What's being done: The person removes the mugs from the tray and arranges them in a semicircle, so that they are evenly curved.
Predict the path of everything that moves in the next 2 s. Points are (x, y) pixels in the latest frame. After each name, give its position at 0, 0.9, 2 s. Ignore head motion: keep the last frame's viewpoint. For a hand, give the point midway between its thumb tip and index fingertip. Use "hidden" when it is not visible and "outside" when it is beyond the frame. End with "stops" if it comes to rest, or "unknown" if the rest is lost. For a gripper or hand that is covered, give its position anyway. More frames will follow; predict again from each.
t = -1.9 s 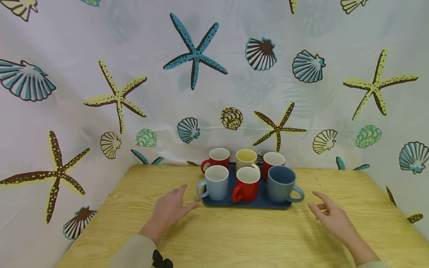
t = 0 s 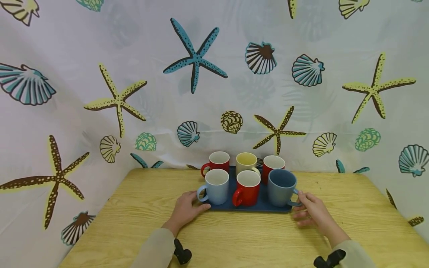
large dark blue mug: (282, 188) (282, 189) (290, 191)
right hand: (278, 189) (278, 191) (287, 194)

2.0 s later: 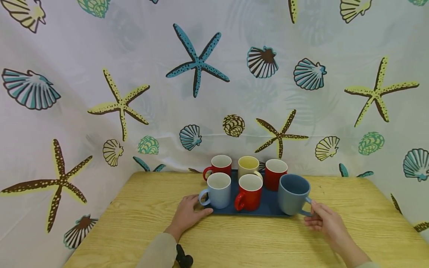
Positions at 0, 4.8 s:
large dark blue mug: (293, 194) (333, 267)

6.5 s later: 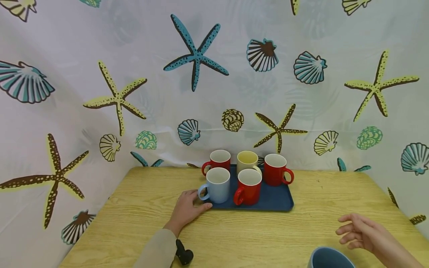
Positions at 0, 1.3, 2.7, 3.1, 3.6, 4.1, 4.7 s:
red mug with white interior: (274, 170) (274, 170) (274, 170) (275, 170) (276, 170) (277, 173) (281, 180)
right hand: (320, 210) (291, 180) (275, 169) (271, 170) (270, 171) (270, 173) (277, 178)

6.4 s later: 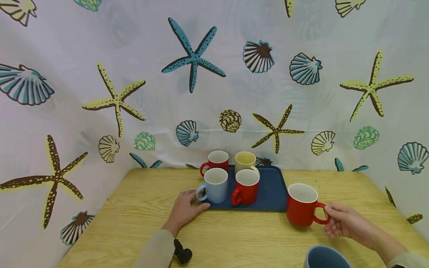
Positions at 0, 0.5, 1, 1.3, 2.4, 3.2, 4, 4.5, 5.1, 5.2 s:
red mug with white interior: (302, 205) (302, 215) (300, 226) (299, 231) (297, 243) stops
right hand: (302, 205) (306, 214) unknown

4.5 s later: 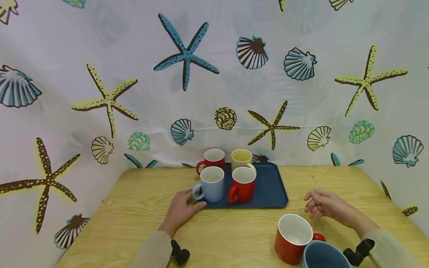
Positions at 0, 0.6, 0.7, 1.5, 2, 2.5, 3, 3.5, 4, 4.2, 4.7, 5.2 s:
pale yellow mug: (241, 159) (241, 159) (241, 159) (241, 159) (241, 159) (241, 159) (241, 159) (241, 159) (246, 162) (250, 164) (258, 169) (269, 169)
right hand: (287, 190) (274, 177) (272, 175) (261, 165) (252, 162) (246, 162) (240, 161) (237, 165) (241, 168) (245, 169) (253, 169) (263, 170)

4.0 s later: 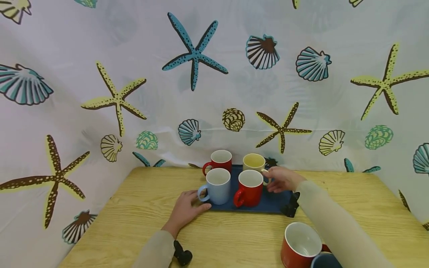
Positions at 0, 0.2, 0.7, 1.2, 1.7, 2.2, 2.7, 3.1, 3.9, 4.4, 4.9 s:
pale yellow mug: (253, 165) (258, 167) (266, 172) (278, 173) (280, 179) (281, 190) (277, 203) (273, 214) (272, 226) stops
right hand: (248, 171) (252, 172) (260, 171) (271, 173) (278, 180) (280, 189) (279, 198) (277, 205) (275, 215) (274, 212) (280, 200)

